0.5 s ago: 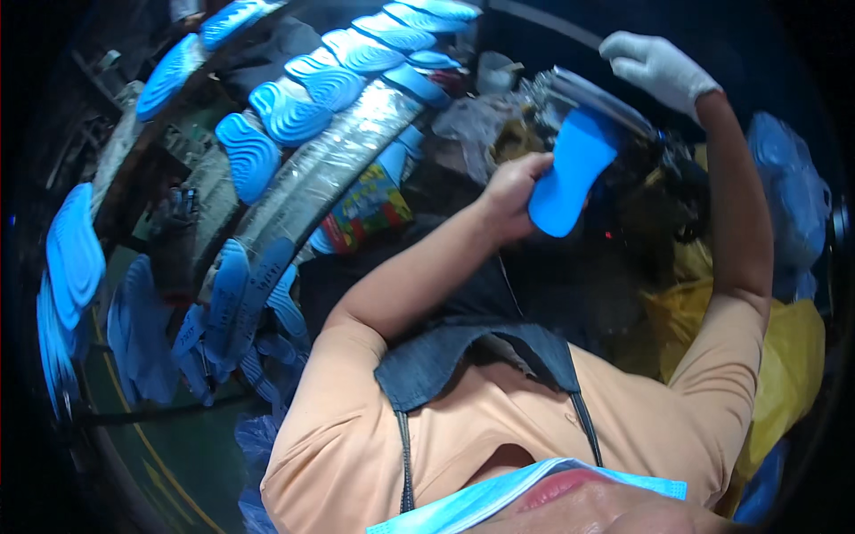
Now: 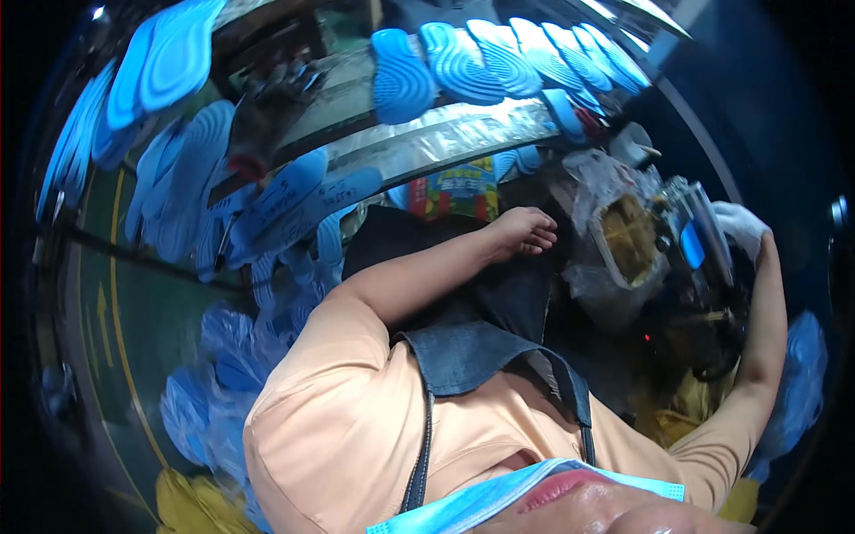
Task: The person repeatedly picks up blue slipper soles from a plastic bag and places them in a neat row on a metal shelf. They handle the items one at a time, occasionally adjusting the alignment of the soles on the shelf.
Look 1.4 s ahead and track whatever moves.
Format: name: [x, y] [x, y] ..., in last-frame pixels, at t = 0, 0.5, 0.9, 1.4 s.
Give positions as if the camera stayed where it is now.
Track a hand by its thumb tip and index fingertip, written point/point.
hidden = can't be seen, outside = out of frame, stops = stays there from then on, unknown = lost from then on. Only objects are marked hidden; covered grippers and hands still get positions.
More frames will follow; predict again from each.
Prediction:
blue slipper sole: [692, 244] [591, 73] [342, 104] [360, 94]
left hand: [548, 222]/[552, 227] [528, 215]/[532, 219] [513, 207]/[520, 209] [507, 203]/[514, 205]
right hand: [707, 216]/[701, 215] [625, 42]/[611, 33] [357, 68]/[337, 60] [399, 51]/[376, 48]

